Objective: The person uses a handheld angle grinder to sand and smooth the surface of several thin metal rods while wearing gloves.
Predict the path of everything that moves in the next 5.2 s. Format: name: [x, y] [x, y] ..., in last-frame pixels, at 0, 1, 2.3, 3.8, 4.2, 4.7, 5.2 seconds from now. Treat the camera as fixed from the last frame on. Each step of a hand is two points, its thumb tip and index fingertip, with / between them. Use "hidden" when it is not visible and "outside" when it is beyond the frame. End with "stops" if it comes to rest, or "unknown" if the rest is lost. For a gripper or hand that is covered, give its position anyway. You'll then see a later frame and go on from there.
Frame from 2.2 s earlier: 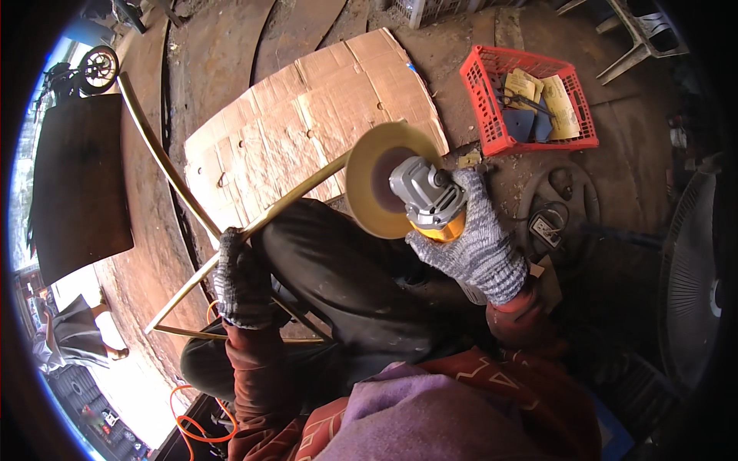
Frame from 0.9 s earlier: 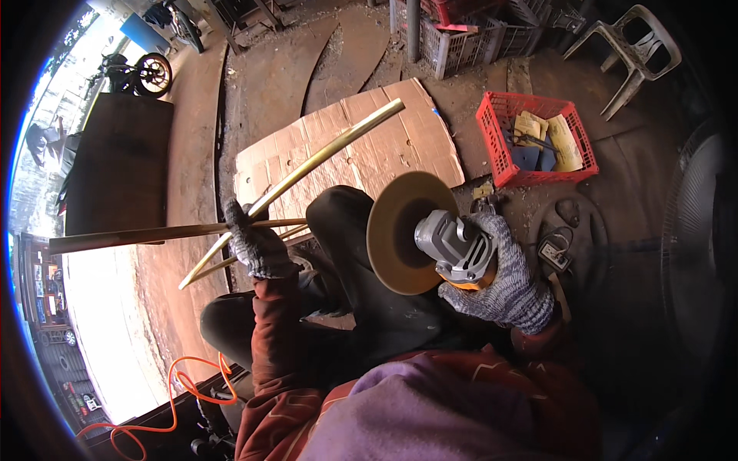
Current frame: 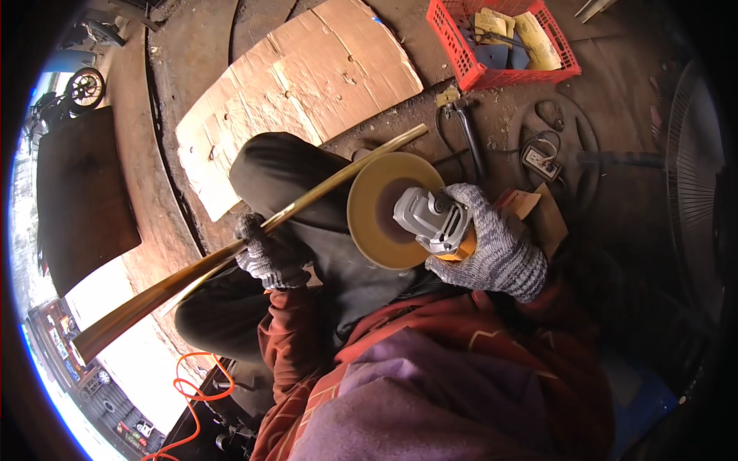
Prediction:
angle grinder with sanding disc: [424, 217] [435, 199] [474, 217] [538, 169] [475, 213] [461, 226] [474, 194]
crossed brass rod frame: [248, 240] [251, 242] [257, 235] [199, 222] [257, 286] [301, 302] [298, 302]
left hand: [266, 218]/[257, 219] [258, 230]/[242, 219] [268, 217]/[263, 208] [221, 208]/[222, 196] [281, 269]/[272, 253] [320, 285]/[307, 271] [313, 287]/[307, 274]
right hand: [437, 259]/[446, 192] [436, 246]/[455, 180] [473, 277]/[504, 195] [520, 220]/[560, 159] [479, 256]/[500, 189] [471, 261]/[479, 198] [472, 239]/[487, 177]

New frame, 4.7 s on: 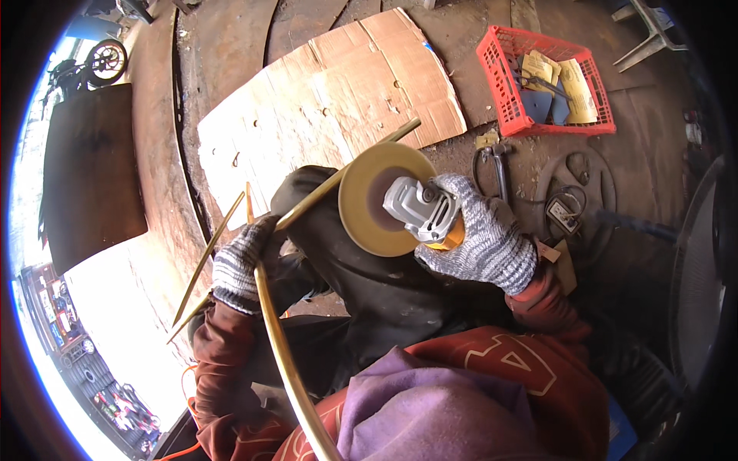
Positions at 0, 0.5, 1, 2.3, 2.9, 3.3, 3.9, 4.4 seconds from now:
angle grinder with sanding disc: [415, 207] [437, 183] [438, 180] [390, 196] [400, 180] [406, 181] [420, 177] [412, 183]
right hand: [425, 250]/[435, 180] [431, 231]/[451, 169] [431, 223]/[453, 163] [400, 241]/[411, 174] [400, 231]/[414, 160] [407, 231]/[423, 160] [418, 226]/[437, 157] [413, 231]/[433, 162]

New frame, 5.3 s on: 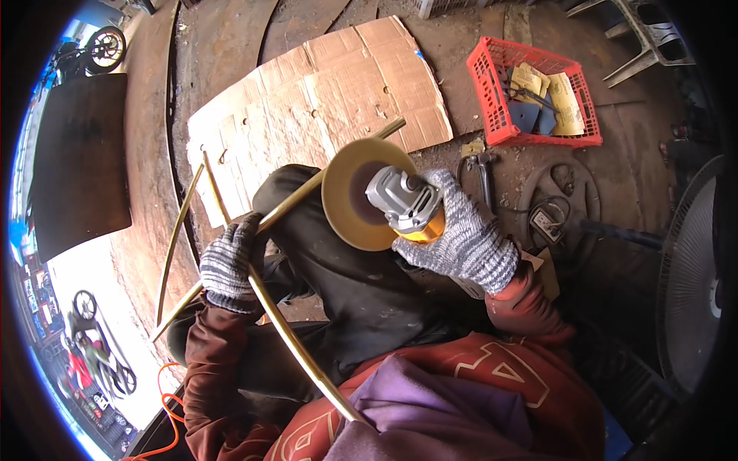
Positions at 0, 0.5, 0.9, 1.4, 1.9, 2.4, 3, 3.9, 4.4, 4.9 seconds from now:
angle grinder with sanding disc: [397, 199] [400, 195] [426, 179] [466, 200] [459, 200] [467, 197] [454, 197] [426, 199] [446, 177] [651, 123]
crossed brass rod frame: [242, 242] [241, 241] [241, 244] [254, 236] [237, 248] [240, 238] [226, 216] [266, 267] [273, 268] [209, 164]
left hand: [262, 236]/[259, 217] [262, 237]/[258, 217] [262, 235]/[260, 217] [269, 234]/[266, 209] [253, 266]/[246, 218] [254, 225]/[234, 211] [244, 205]/[239, 208] [286, 254]/[266, 255] [296, 253]/[275, 254] [205, 136]/[213, 148]
right hand: [399, 245]/[418, 178] [401, 241]/[423, 173] [427, 222]/[449, 163] [458, 241]/[485, 179] [454, 248]/[483, 181] [458, 243]/[487, 186] [446, 244]/[478, 181] [431, 245]/[440, 175] [444, 216]/[461, 160] [623, 167]/[659, 116]

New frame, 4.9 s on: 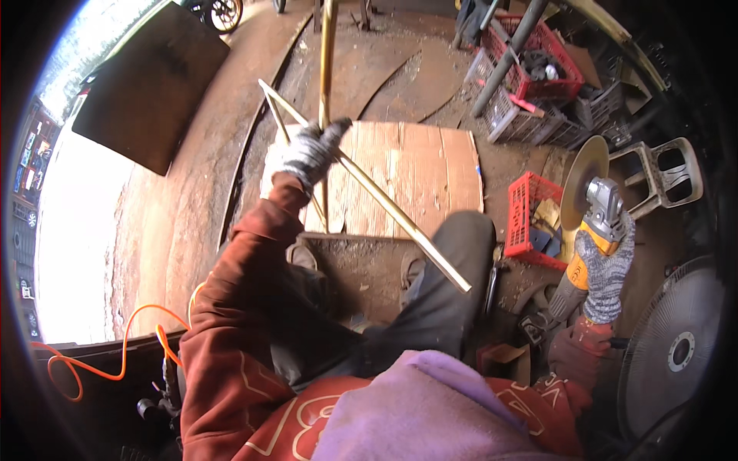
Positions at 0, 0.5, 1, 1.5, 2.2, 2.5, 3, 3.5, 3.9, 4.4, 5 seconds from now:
angle grinder with sanding disc: [600, 210] [523, 104] [441, 90] [416, 91] [396, 72] [400, 92] [387, 98] [398, 91] [396, 98] [394, 99] [400, 84]
crossed brass rod frame: [325, 144] [373, 146] [353, 134] [356, 135] [358, 149] [359, 151] [354, 160] [360, 154] [358, 159] [360, 166] [365, 157]
left hand: [340, 126]/[330, 137] [387, 137]/[374, 144] [371, 118]/[364, 123] [369, 121]/[365, 124] [372, 132]/[368, 142] [367, 136]/[366, 134] [366, 146]/[366, 144] [370, 141]/[366, 148] [368, 145]/[365, 148] [370, 149]/[365, 151] [376, 141]/[367, 148]
right hand: [577, 237]/[608, 207] [514, 159]/[554, 90] [448, 140]/[467, 65] [430, 134]/[439, 64] [406, 113]/[416, 49] [411, 125]/[421, 66] [399, 130]/[410, 70] [407, 126]/[420, 66] [407, 130]/[418, 71] [406, 132]/[418, 72] [409, 123]/[423, 62]

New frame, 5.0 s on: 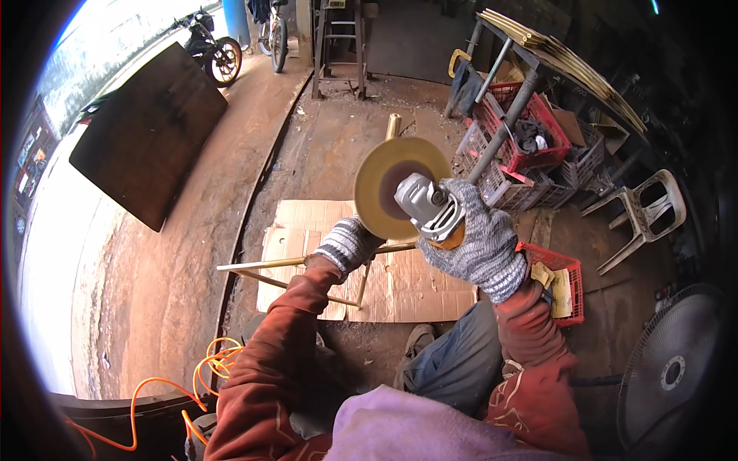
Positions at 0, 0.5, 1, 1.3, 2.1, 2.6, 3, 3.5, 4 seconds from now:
angle grinder with sanding disc: [422, 204] [423, 194] [460, 219] [459, 223] [427, 205] [437, 205] [447, 190] [443, 195] [433, 204]
crossed brass rod frame: [372, 250] [373, 251] [359, 228] [355, 220] [376, 240] [383, 244] [382, 234] [383, 237] [386, 242]
left hand: [384, 236]/[374, 240] [382, 237]/[378, 240] [367, 218]/[361, 219] [366, 208]/[361, 210] [391, 220]/[390, 212] [398, 223]/[399, 214] [397, 220]/[392, 223] stops
right hand: [427, 241]/[446, 185] [426, 232]/[447, 177] [451, 261]/[476, 201] [454, 261]/[481, 205] [426, 237]/[449, 188] [436, 237]/[463, 187] [442, 225]/[472, 178] [438, 226]/[468, 178] [432, 232]/[455, 187]

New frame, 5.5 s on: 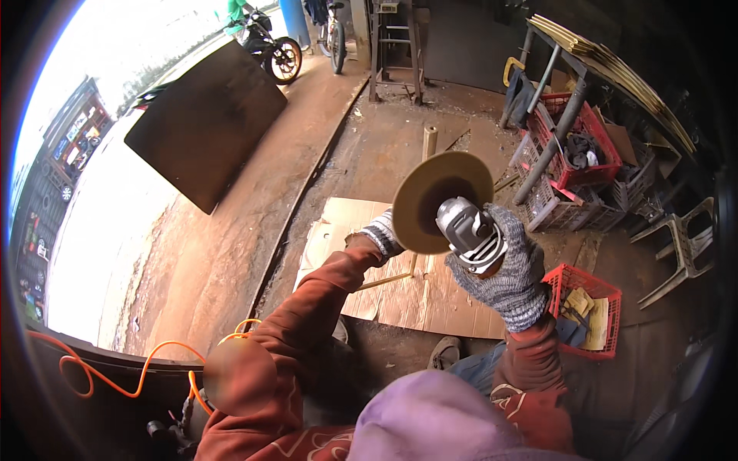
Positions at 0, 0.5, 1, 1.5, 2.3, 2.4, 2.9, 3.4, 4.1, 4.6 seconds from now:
angle grinder with sanding disc: [461, 224] [441, 225] [431, 228] [395, 223] [407, 198] [406, 196] [403, 201] [402, 201] [402, 209] [398, 209]
crossed brass rod frame: [413, 257] [364, 256] [378, 259] [373, 263] [377, 251] [374, 251] [374, 253] [377, 251] stops
left hand: [426, 235]/[429, 224] [390, 222]/[385, 211] [384, 236]/[384, 227] [384, 240]/[385, 217] [384, 233]/[389, 226] [382, 233]/[386, 226] [388, 231]/[390, 222] [381, 232]/[387, 227] stops
right hand: [454, 259]/[487, 211] [437, 266]/[469, 209] [428, 262]/[456, 209] [397, 256]/[416, 203] [399, 239]/[425, 186] [397, 237]/[424, 184] [395, 241]/[420, 187] [398, 242]/[427, 185] [399, 245]/[426, 187] [398, 245]/[423, 190]

